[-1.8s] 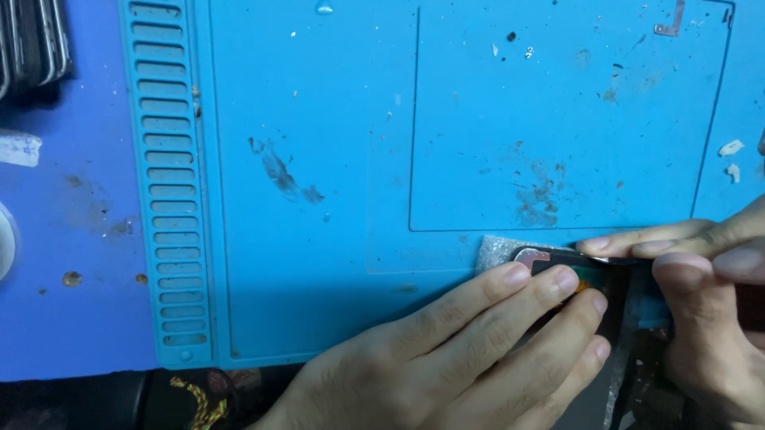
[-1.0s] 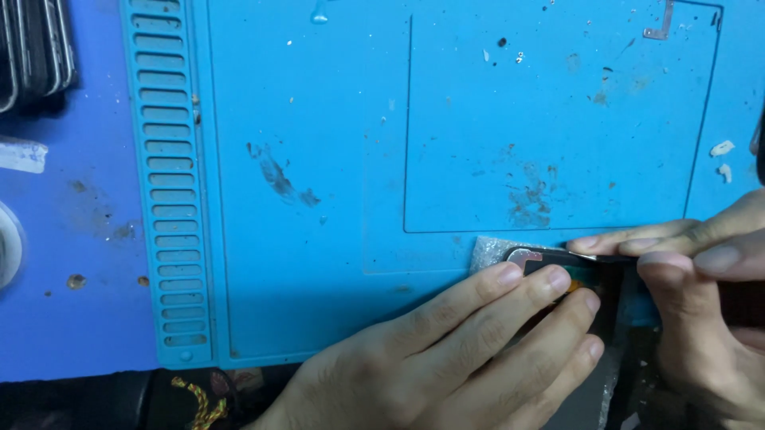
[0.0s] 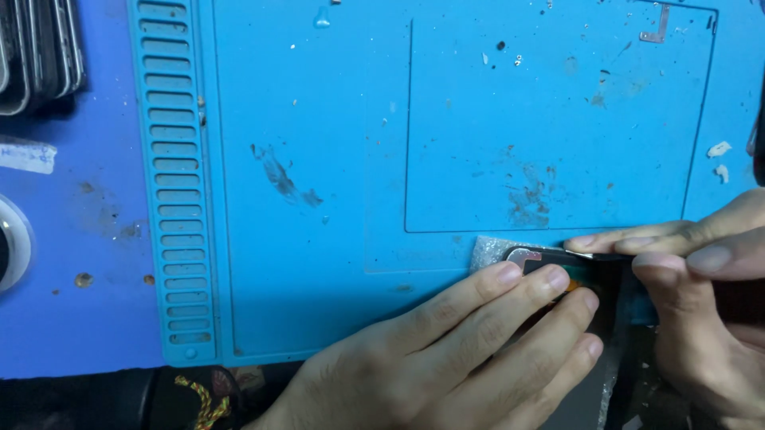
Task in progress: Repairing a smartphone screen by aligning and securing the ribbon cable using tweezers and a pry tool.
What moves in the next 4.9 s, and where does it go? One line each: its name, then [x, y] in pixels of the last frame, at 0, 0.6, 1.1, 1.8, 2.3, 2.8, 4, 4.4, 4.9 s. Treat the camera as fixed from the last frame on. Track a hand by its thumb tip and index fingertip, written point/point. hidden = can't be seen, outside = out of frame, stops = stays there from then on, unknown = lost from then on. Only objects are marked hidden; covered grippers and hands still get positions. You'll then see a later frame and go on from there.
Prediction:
right hand: [655, 243]/[654, 256] [653, 239]/[616, 258] [657, 239]/[690, 254] [656, 244]/[666, 257] [658, 248]/[700, 252] [651, 246]/[699, 258] [643, 249]/[681, 254] [650, 247]/[689, 249] [648, 239]/[653, 263]

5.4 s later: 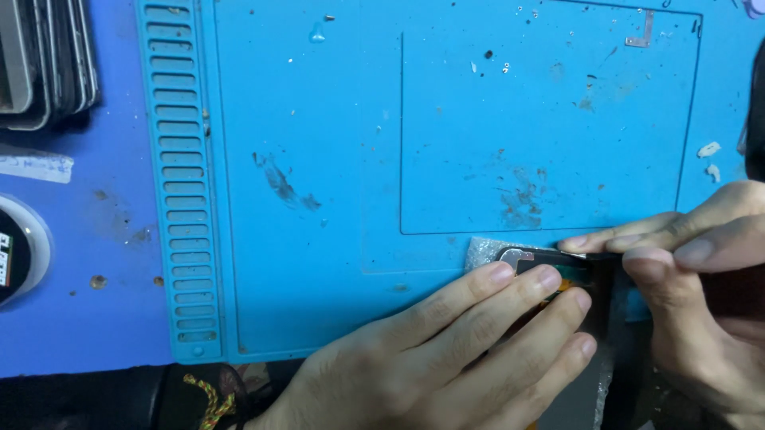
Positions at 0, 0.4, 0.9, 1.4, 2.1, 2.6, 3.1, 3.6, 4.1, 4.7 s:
black metal tweezers: [678, 257] [677, 258] [685, 250] [694, 240] [695, 241] [693, 247] [708, 238] [697, 251] [676, 253] [671, 251]
right hand: [643, 243]/[674, 244] [635, 248]/[677, 251] [654, 237]/[701, 239] [647, 234]/[689, 212] [641, 236]/[684, 214] [636, 219]/[618, 243] [671, 214]/[696, 215] [650, 241]/[684, 227] [657, 247]/[681, 236] [642, 243]/[676, 234]

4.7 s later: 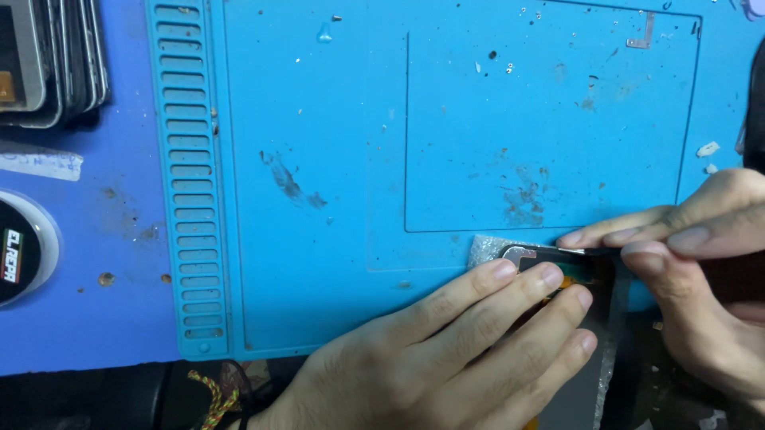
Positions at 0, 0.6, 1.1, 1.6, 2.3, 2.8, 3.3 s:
black metal tweezers: [674, 251] [682, 249] [679, 251] [697, 249] [690, 250] [700, 252] [700, 250]
right hand: [645, 243]/[679, 235] [641, 232]/[683, 222] [637, 240]/[673, 230] [658, 238]/[692, 222] [637, 236]/[680, 229] [631, 227]/[638, 250] [632, 228]/[627, 261]

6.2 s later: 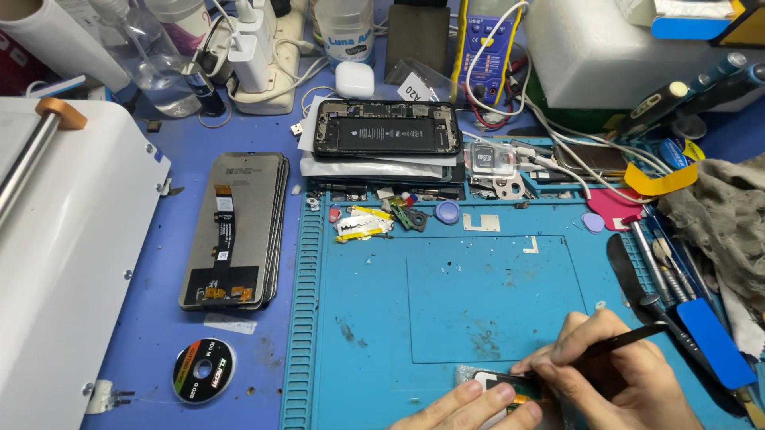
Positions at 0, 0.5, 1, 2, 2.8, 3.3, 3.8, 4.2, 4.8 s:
black metal tweezers: [601, 346] [600, 349] [602, 345] [591, 371] [586, 368] [584, 366] [596, 366] [589, 366] [595, 368]
right hand: [546, 362]/[560, 359] [544, 364]/[557, 362] [548, 361]/[560, 362] [549, 364]/[555, 379] [569, 369]/[580, 355] [566, 366]/[575, 349] [581, 365]/[583, 351] [566, 364]/[571, 355] [564, 358]/[567, 372]

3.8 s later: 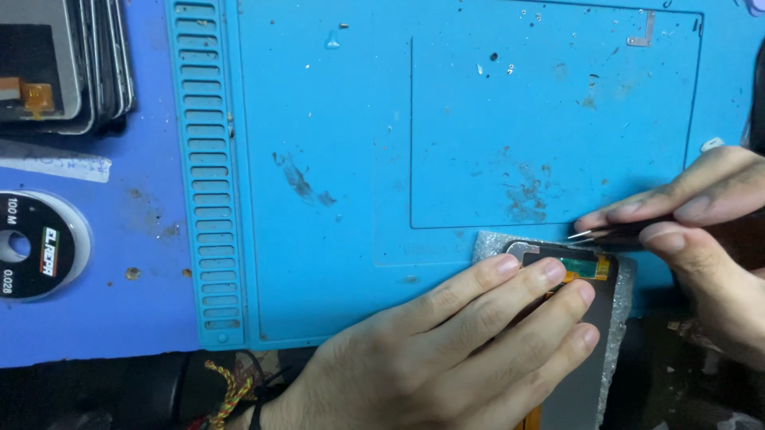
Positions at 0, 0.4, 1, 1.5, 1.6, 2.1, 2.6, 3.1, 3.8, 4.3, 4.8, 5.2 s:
black metal tweezers: [691, 227] [685, 228] [688, 231] [698, 226] [704, 219] [702, 237] [703, 240] [702, 241] [699, 238] [698, 237] [725, 228] [722, 231]
left hand: [552, 359]/[588, 340] [555, 359]/[584, 339] [555, 356]/[587, 341] [559, 353]/[588, 341] [560, 357]/[589, 341] [565, 357]/[591, 342] [577, 360]/[593, 344] [575, 357]/[594, 344] [567, 357]/[587, 347] [572, 362]/[592, 350] [576, 359]/[599, 351] [570, 361]/[603, 353]
right hand: [662, 224]/[675, 206] [644, 223]/[656, 211] [638, 214]/[631, 232] [654, 220]/[637, 219] [654, 206]/[630, 217] [642, 227]/[681, 215] [630, 222]/[640, 234] [625, 223]/[620, 244] [621, 216]/[620, 244] [617, 222]/[612, 242] [630, 228]/[663, 227] [632, 220]/[629, 249]

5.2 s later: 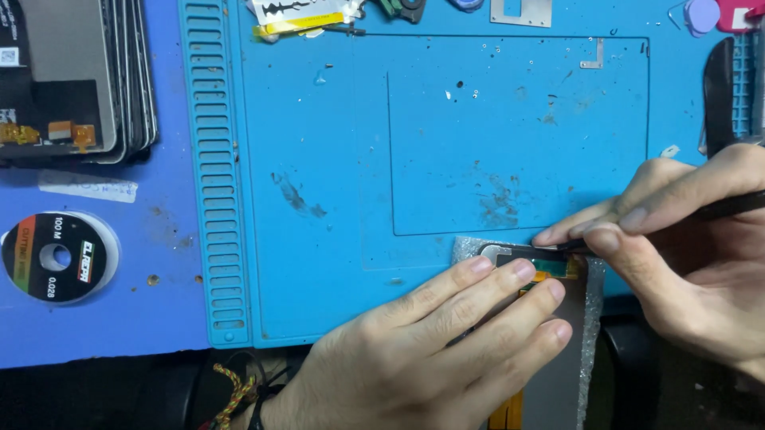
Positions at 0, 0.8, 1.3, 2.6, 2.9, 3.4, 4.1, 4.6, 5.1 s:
black metal tweezers: [665, 223] [660, 225] [689, 217] [683, 204] [700, 201] [711, 202] [659, 221] [644, 222] [667, 191]
left hand: [532, 343]/[559, 333] [531, 341]/[555, 331] [539, 364]/[568, 345] [529, 358]/[595, 345] [542, 370]/[599, 355] [538, 365]/[596, 356] [528, 330]/[558, 322] [526, 337]/[552, 320] [525, 335]/[552, 322]
right hand: [588, 217]/[589, 244] [589, 219]/[624, 226] [597, 239]/[639, 229] [598, 225]/[623, 227] [600, 232]/[631, 229] [601, 233]/[642, 227] [594, 209]/[599, 237] [594, 212]/[614, 216] [638, 183]/[666, 170]

